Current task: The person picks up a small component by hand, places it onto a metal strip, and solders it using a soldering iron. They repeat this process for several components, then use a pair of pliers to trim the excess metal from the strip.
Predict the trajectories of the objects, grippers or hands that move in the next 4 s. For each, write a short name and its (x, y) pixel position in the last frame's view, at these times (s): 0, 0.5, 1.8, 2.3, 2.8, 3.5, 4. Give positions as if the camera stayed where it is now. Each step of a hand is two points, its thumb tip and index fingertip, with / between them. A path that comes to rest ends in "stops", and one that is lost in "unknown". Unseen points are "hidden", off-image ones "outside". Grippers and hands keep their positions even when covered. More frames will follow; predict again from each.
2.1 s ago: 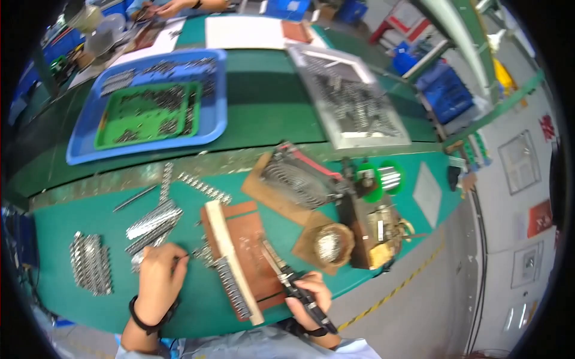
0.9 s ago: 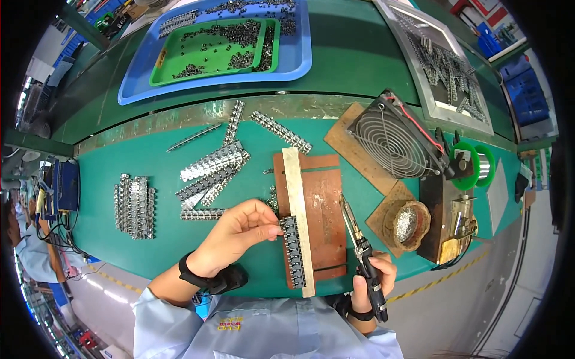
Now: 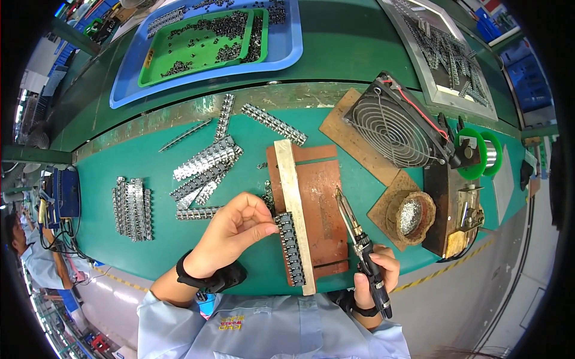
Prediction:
black soldering iron: (366, 252) (366, 252) (336, 280) (334, 278) (336, 280) (339, 281) (363, 257)

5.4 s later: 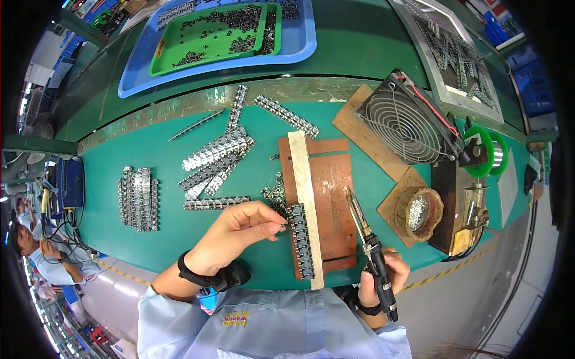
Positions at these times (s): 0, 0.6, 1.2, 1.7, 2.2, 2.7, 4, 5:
black soldering iron: (374, 250) (374, 250) (375, 251) (368, 269) (346, 274) (346, 275) (377, 254) (374, 253)
right hand: (360, 275)/(387, 256) (360, 276)/(387, 256) (361, 275)/(388, 256) (360, 298)/(388, 275) (339, 298)/(361, 280) (339, 299)/(362, 281) (367, 285)/(387, 263) (364, 279)/(386, 260)

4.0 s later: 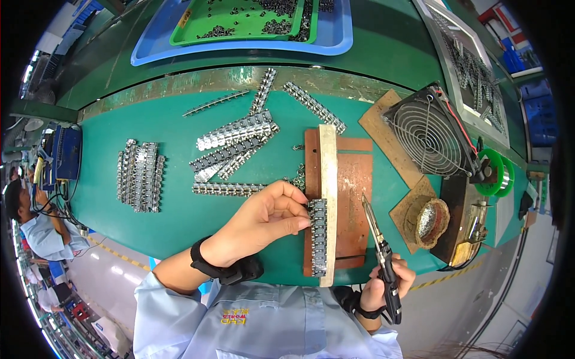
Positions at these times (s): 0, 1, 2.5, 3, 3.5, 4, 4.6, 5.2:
black soldering iron: (385, 256) (382, 255) (380, 253) (379, 254) (378, 253) (379, 253) (386, 258) (362, 282)
small dark component: hidden (283, 179) (295, 224) (306, 227) stops
left hand: (305, 224)/(306, 203) (273, 185)/(274, 179) (289, 224)/(293, 222) (299, 229)/(299, 202) stops
right hand: (373, 285)/(393, 266) (370, 279)/(392, 262) (367, 276)/(389, 261) (366, 276)/(389, 262) (364, 275)/(388, 262) (365, 276)/(388, 262) (376, 283)/(394, 264) (352, 307)/(378, 288)

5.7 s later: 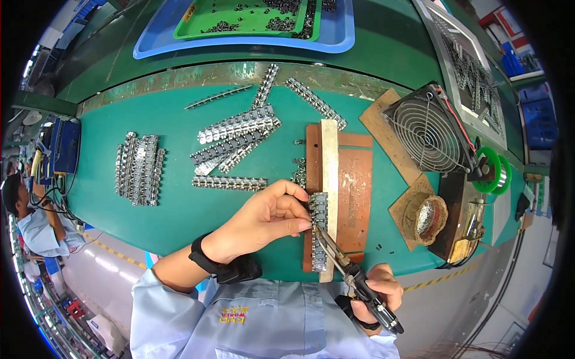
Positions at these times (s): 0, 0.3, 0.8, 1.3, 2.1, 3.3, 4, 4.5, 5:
black soldering iron: (358, 277) (355, 276) (356, 279) (354, 279) (386, 259) hidden (376, 251) (376, 252) (378, 265)
silver metal strip: (230, 183) (230, 183) (230, 183) (230, 183) (220, 174) stops
small dark component: hidden hidden hidden hidden hidden (296, 203) (306, 228) stops

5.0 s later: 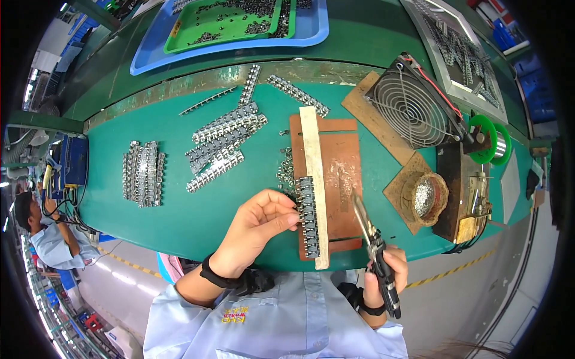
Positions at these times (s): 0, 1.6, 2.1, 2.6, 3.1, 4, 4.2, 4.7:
black soldering iron: (377, 250) (348, 270) (347, 269) (382, 236) stops
small dark component: hidden hidden hidden hidden (282, 187) (299, 220) stops
left hand: (292, 216)/(292, 206) (296, 218)/(291, 210) (296, 218)/(292, 210) (284, 213)/(283, 204) (272, 194)/(278, 183) (293, 224)/(292, 210) stops
right hand: (362, 273)/(383, 255) (342, 293)/(357, 274) (343, 293)/(359, 273) (373, 255)/(392, 234) (369, 255)/(387, 236) (366, 253)/(384, 237) (366, 255)/(384, 237) (367, 259)/(385, 238)

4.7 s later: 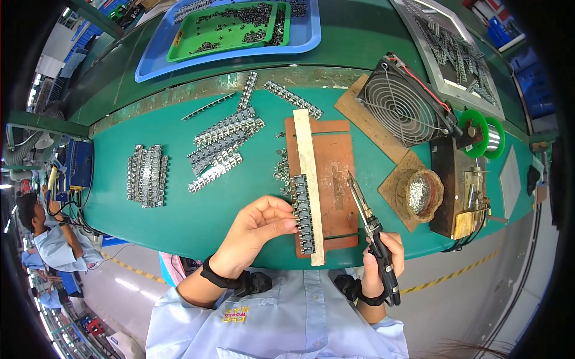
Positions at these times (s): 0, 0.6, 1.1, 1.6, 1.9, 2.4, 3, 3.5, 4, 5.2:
black soldering iron: (375, 232) (346, 268) (345, 269) (346, 272) (346, 272) (379, 245) (365, 234) (363, 235) (364, 235) (369, 263)
small dark component: hidden hidden hidden hidden hidden hidden (282, 191) (281, 202) (294, 228) (298, 228)
right hand: (364, 256)/(381, 236) (342, 292)/(356, 271) (340, 291)/(353, 271) (340, 295)/(354, 274) (340, 295)/(352, 274) (367, 273)/(386, 246) (358, 257)/(373, 236) (356, 257)/(371, 236) (355, 255)/(370, 234) (361, 290)/(378, 264)

